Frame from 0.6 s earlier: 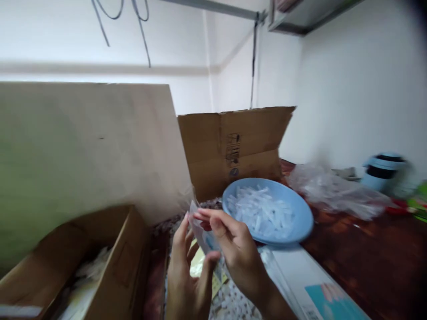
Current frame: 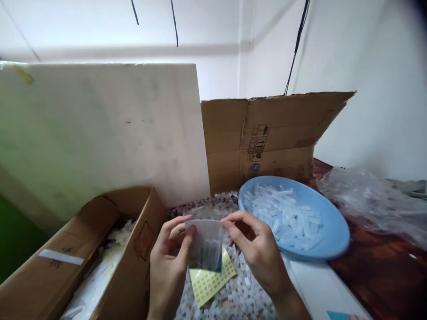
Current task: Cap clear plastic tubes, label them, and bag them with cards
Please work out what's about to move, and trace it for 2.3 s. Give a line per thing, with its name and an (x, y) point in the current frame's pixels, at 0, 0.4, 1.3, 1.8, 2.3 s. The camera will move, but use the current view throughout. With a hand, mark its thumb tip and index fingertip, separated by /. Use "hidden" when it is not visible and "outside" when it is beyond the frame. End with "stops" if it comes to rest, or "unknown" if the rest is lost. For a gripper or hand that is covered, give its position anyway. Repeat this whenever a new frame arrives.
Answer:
clear bag with printed card: (206, 244) (208, 237) (204, 204) (215, 203) (227, 211)
left hand: (195, 226)/(188, 217) (190, 228)/(188, 226) (190, 236)/(188, 250) (195, 236)/(192, 254) (201, 227)/(195, 222)
right hand: (224, 221)/(221, 225) (224, 226)/(226, 231) (232, 225)/(240, 231) (242, 216)/(250, 238) (221, 225)/(219, 211)

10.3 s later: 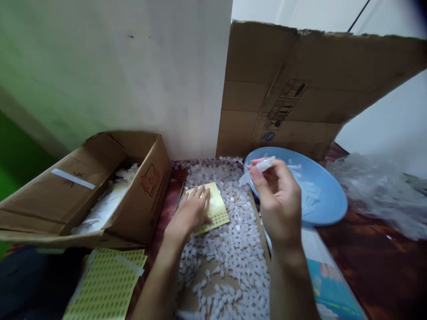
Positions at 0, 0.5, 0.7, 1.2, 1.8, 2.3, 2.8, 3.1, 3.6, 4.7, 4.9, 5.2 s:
partly used yellow sticker sheet: (209, 208) (213, 246) (211, 259) stops
clear plastic tube: (257, 170) (259, 168) (258, 168) (296, 171) (287, 185) (288, 178) (289, 171) (290, 165) (269, 190) (254, 187) (238, 193) (241, 195)
clear plastic tube: hidden hidden hidden hidden hidden hidden hidden hidden (248, 179) (234, 179) (218, 184) (215, 183)
left hand: (212, 211)/(213, 192) (208, 232)/(205, 197) (207, 242)/(206, 196) (210, 209)/(212, 209) (205, 192)/(211, 190) (199, 190)/(207, 175) (238, 242)/(241, 237) (237, 233)/(239, 231) (237, 232)/(240, 226) (213, 184)/(210, 179) (209, 180)/(207, 175) (211, 182)/(212, 177)
right hand: (255, 169)/(252, 166) (254, 172)/(252, 169) (253, 173)/(250, 170) (287, 175)/(284, 170) (282, 186)/(280, 189) (266, 199)/(271, 199) (277, 202)/(284, 204) (280, 171)/(281, 170) (243, 183)/(247, 180) (233, 182)/(233, 181) (220, 188)/(219, 186) (218, 188)/(215, 186)

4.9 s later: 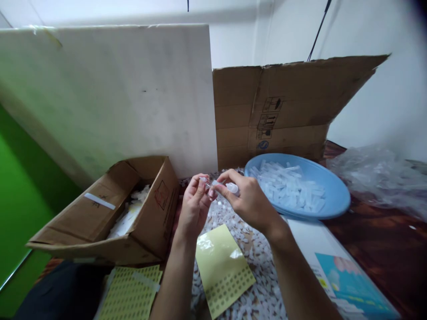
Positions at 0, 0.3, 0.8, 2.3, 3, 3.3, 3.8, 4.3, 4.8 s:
clear plastic tube: (233, 188) (234, 188) (243, 188) (249, 179) (259, 185) (252, 180) (247, 183) (256, 183) (271, 175)
clear plastic tube: (216, 184) (214, 182) (214, 185) (219, 184) (216, 186) (221, 185) (224, 185) (225, 180) (237, 173)
small white plastic cap: (205, 180) (207, 180) (208, 183) (209, 182) hidden hidden hidden (208, 187) (220, 178)
left hand: (208, 181)/(207, 179) (210, 182)/(211, 180) (211, 184)/(207, 187) (209, 182)/(207, 180) (212, 192)/(217, 174) (216, 190)/(223, 178) (219, 191)/(223, 179) (204, 175)/(217, 196) (228, 202)/(224, 193)
right hand: (218, 187)/(217, 186) (215, 185)/(214, 184) (217, 184)/(217, 185) (222, 186)/(225, 181) (226, 183)/(228, 182) (225, 179)/(229, 176) (222, 182)/(226, 181) (225, 182)/(228, 177) (240, 166)/(241, 168)

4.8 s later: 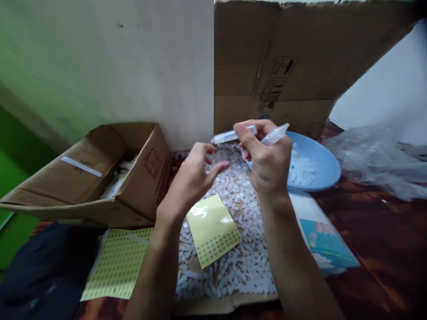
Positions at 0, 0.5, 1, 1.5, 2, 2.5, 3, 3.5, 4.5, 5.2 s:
partly used yellow sticker sheet: (213, 229) (207, 201) (193, 174) (219, 141) (230, 144) (230, 145) (233, 146) (234, 144) (240, 137) (243, 136)
clear plastic tube: (274, 136) (273, 134) (234, 163) (251, 145) (251, 154) (251, 155) (250, 156) (251, 156) (259, 157) (263, 157)
clear plastic tube: (235, 134) (245, 141) hidden hidden hidden hidden hidden hidden hidden hidden
left hand: (222, 170)/(218, 161) (206, 178)/(207, 182) (190, 146)/(183, 132) (216, 156)/(217, 147) (216, 161)/(217, 155) (216, 159)/(217, 158) (219, 161)/(214, 158) (219, 160)/(215, 157) (220, 159)/(220, 158) (221, 160)/(221, 161)
right hand: (240, 125)/(240, 130) (251, 121)/(243, 124) (207, 175)/(211, 178) (217, 155)/(217, 156) (214, 165)/(217, 163) (216, 163)/(214, 157) (215, 166)/(217, 161) (217, 162)/(215, 159) (220, 160)/(217, 156) (223, 162)/(221, 158)

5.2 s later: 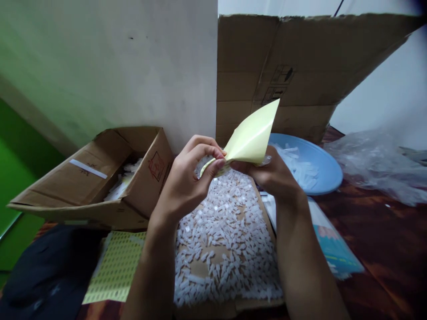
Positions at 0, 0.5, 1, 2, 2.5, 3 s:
partly used yellow sticker sheet: (247, 140) (204, 185) stops
clear plastic tube: (266, 160) (267, 142) (248, 155) (250, 157) (281, 170) (411, 146)
clear plastic tube: hidden (257, 134) (225, 149) (227, 140) (259, 145) (364, 121)
clear bag with printed card: (331, 242) (331, 242) (331, 242) (331, 242) (331, 242) (268, 209)
left hand: (225, 162)/(225, 164) (215, 151)/(215, 155) (220, 149)/(219, 152) (213, 144)/(209, 135) unknown
right hand: (227, 165)/(225, 161) (242, 146)/(246, 139) (223, 155)/(221, 148) (225, 155)/(222, 131) (256, 164)/(255, 131) (356, 119)/(377, 84)

